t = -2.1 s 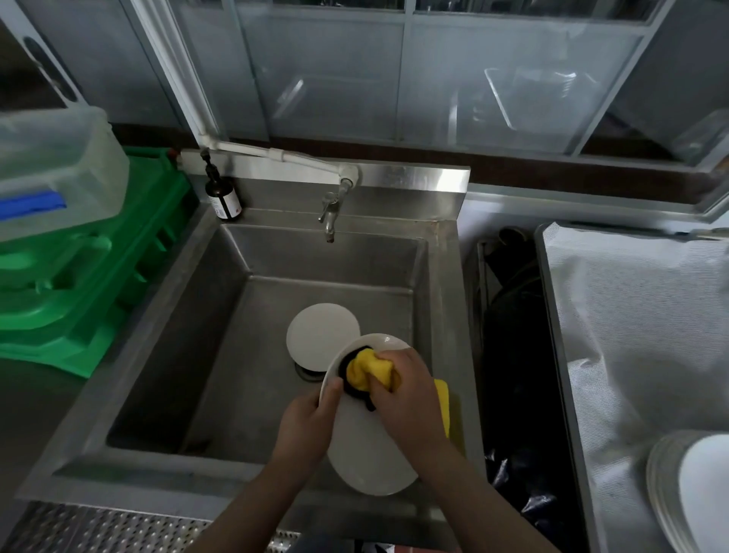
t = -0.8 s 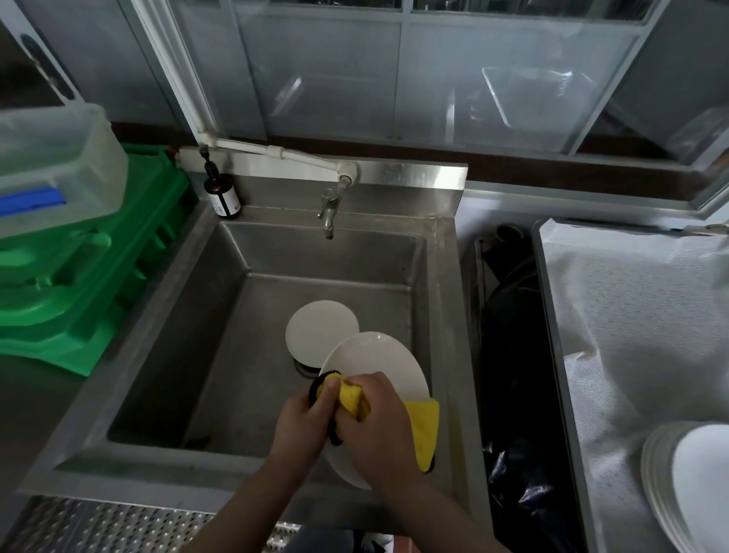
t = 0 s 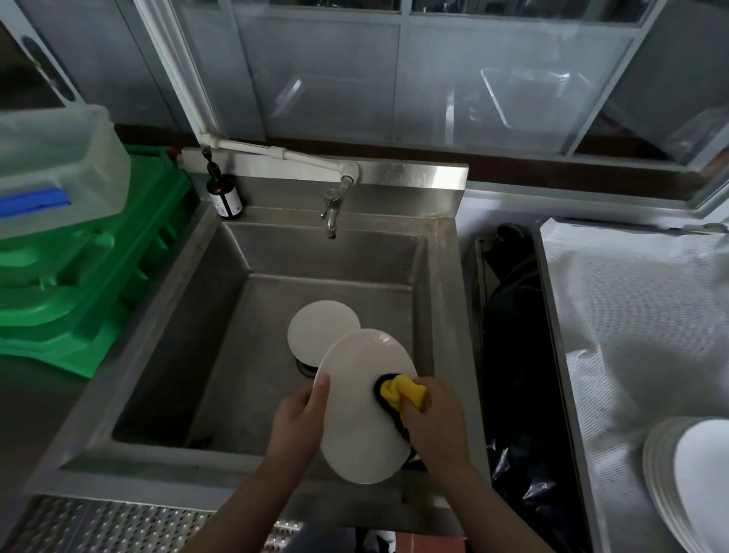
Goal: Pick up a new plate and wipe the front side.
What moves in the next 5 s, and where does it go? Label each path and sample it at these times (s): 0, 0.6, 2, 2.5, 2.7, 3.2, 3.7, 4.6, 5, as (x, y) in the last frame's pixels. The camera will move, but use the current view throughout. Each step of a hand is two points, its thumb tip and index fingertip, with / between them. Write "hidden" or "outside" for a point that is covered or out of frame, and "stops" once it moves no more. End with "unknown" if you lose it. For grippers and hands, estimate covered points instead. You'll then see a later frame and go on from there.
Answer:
white round plate: (366, 406) (363, 405) (366, 397) (366, 385) (362, 384) (353, 388) (348, 383) (339, 378) (332, 370)
yellow and black cloth: (400, 395) (358, 405) (370, 411) (351, 422) (363, 415) (390, 405) (338, 422) (376, 413) (342, 413)
left hand: (327, 367)/(338, 408) (320, 373)/(339, 400) (317, 365)/(342, 382) (312, 360)/(334, 369) (306, 358)/(329, 367) (296, 363)/(324, 378) (287, 361)/(304, 372) (278, 361)/(296, 365) (271, 363)/(287, 368)
right hand: (401, 392)/(405, 393) (366, 404)/(369, 402) (371, 411)/(375, 406) (346, 419)/(349, 421) (367, 422)/(367, 410) (397, 407)/(399, 405) (341, 423)/(346, 421) (380, 412)/(387, 411) (345, 414)/(357, 415)

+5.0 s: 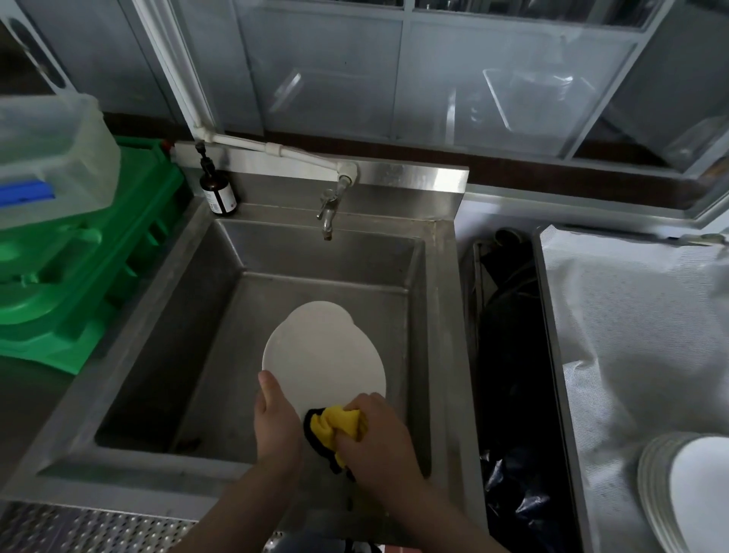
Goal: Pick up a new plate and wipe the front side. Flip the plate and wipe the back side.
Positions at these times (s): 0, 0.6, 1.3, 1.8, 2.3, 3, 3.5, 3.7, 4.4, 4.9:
white round plate: (325, 377) (318, 374) (325, 364) (328, 372) (334, 375) (352, 384) (359, 384) (359, 376) (368, 397) (371, 399)
yellow and black cloth: (333, 428) (327, 429) (402, 405) (437, 422) (440, 424) (477, 420) stops
left hand: (261, 370)/(278, 374) (258, 368)/(274, 375) (261, 353)/(276, 361) (261, 352)/(277, 362) (269, 354)/(285, 360) (289, 351)/(313, 360) (281, 358)/(313, 362) (287, 361)/(312, 361) (304, 367)/(320, 328) (311, 349)/(337, 353)
right hand: (337, 425)/(349, 426) (339, 435)/(344, 428) (408, 394)/(414, 389) (466, 392)/(471, 389) (467, 398)/(493, 381) (409, 357)/(403, 357) (425, 353)/(398, 357) (425, 362)/(408, 361) (427, 347)/(402, 366) (424, 345)/(411, 368)

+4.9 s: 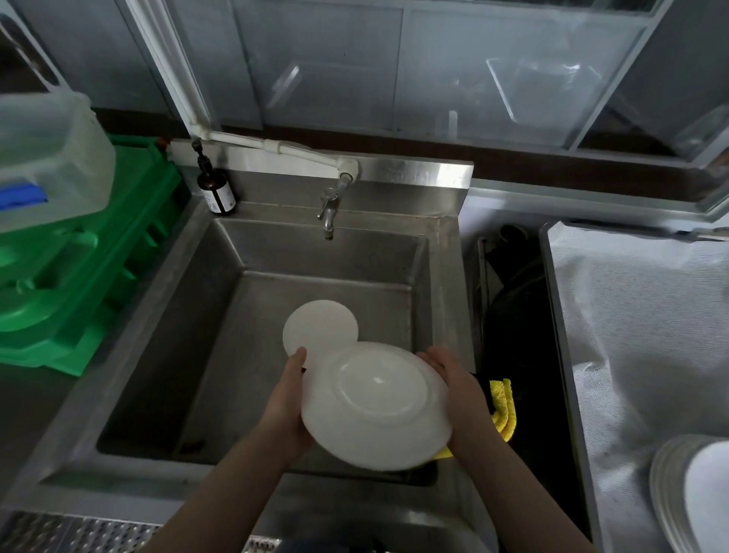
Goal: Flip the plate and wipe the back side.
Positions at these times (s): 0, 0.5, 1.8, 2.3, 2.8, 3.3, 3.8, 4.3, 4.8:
white round plate: (376, 405) (380, 411) (320, 391) (303, 399) (293, 393) (314, 406) (351, 407) (353, 410) (353, 414)
yellow and black cloth: (498, 418) (498, 418) (474, 434) (463, 429) (434, 432) (441, 414) (440, 399) (418, 405) (416, 406)
left hand: (313, 354)/(340, 357) (316, 359)/(340, 364) (249, 374)/(276, 373) (230, 374)/(261, 381) (220, 370)/(247, 377) (248, 374)/(273, 387) (284, 365)/(308, 376) (283, 366)/(305, 375) (298, 367)/(319, 385)
right hand: (430, 350)/(417, 373) (437, 365)/(424, 348) (413, 435)/(411, 409) (404, 431)/(401, 416) (431, 400)/(418, 393) (433, 357)/(428, 360) (434, 370)/(441, 338) (403, 384)/(405, 348) (413, 367)/(410, 356)

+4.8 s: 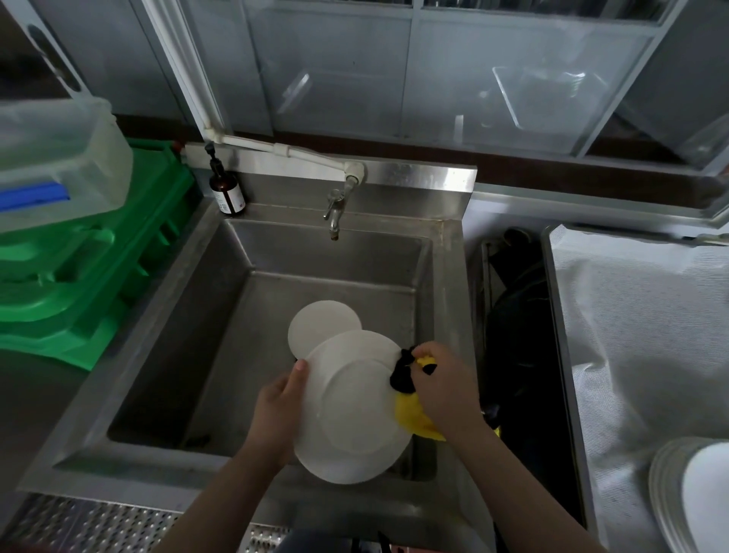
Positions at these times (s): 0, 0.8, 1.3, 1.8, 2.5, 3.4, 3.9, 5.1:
white round plate: (354, 406) (352, 413) (344, 410) (349, 411) (357, 419) (357, 413) (358, 401) (372, 384)
yellow and black cloth: (415, 399) (365, 388) (388, 392) (401, 405) (354, 389) (393, 409) (418, 424) (427, 419)
left hand: (301, 360)/(322, 377) (326, 365)/(336, 388) (311, 366)/(327, 380) (315, 367)/(334, 380) (328, 363)/(348, 380) (306, 362)/(329, 384) (302, 354)/(325, 364) (327, 370)/(349, 373)
right hand: (414, 362)/(411, 352) (350, 371)/(343, 356) (389, 350)/(382, 342) (411, 368)/(407, 361) (351, 379)/(344, 364) (392, 389)/(387, 381) (425, 385)/(421, 380) (339, 418)/(333, 413)

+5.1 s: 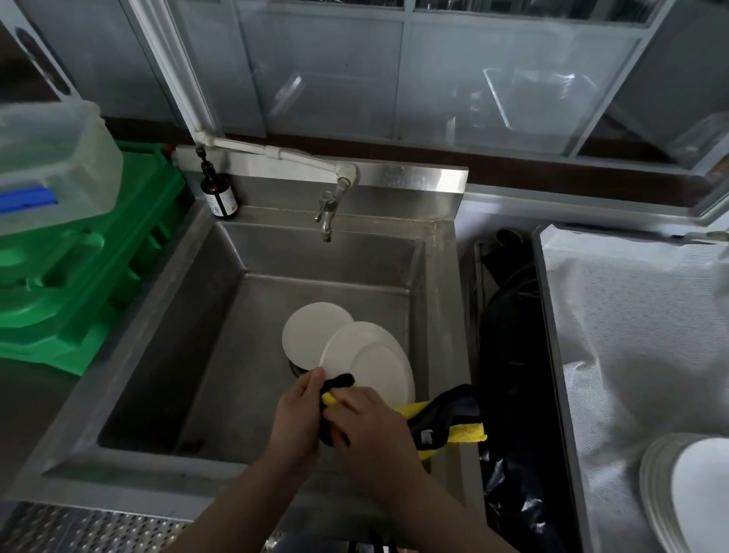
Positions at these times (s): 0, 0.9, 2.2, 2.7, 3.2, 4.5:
white round plate: (364, 385) (368, 385) (363, 377) (366, 367) (365, 373) (343, 388)
yellow and black cloth: (419, 420) (394, 410) (358, 418) (366, 414) (396, 407) (358, 435)
left hand: (319, 372)/(341, 375) (306, 363)/(327, 363) (305, 370)/(324, 369) (301, 366)/(320, 362) (304, 365)/(327, 363) (283, 389)/(297, 386)
right hand: (331, 420)/(325, 415) (394, 383)/(388, 374) (347, 416)/(342, 412) (362, 405)/(356, 402) (397, 379)/(390, 374) (347, 446)/(342, 441)

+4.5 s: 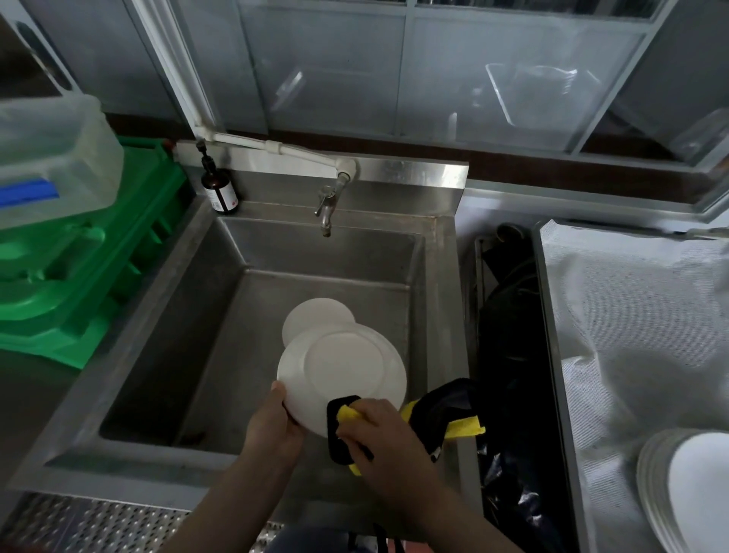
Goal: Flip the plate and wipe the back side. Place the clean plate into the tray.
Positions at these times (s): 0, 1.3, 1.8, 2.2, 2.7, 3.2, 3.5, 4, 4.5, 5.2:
white round plate: (342, 381) (307, 367) (275, 361) (294, 369) (321, 380) (339, 386) (353, 391) (365, 376) (357, 395) (350, 437)
yellow and black cloth: (355, 426) (392, 403) (359, 369) (412, 384) (443, 402) (445, 405) (472, 400) stops
left hand: (282, 381)/(295, 379) (248, 370)/(259, 361) (217, 371)/(219, 370) (233, 375)/(235, 370) (254, 376)/(269, 371) (270, 376)/(290, 369) (286, 375)/(308, 370) (299, 366)/(321, 356) (302, 382)/(295, 341) (281, 418)/(294, 424)
right hand: (345, 438)/(340, 433) (383, 371)/(392, 353) (370, 331)/(376, 310) (439, 345)/(453, 331) (497, 372)/(493, 350) (466, 383)/(461, 364) (414, 357)/(400, 361) (444, 349)/(418, 369) (414, 343)/(403, 349) (421, 400)/(411, 383)

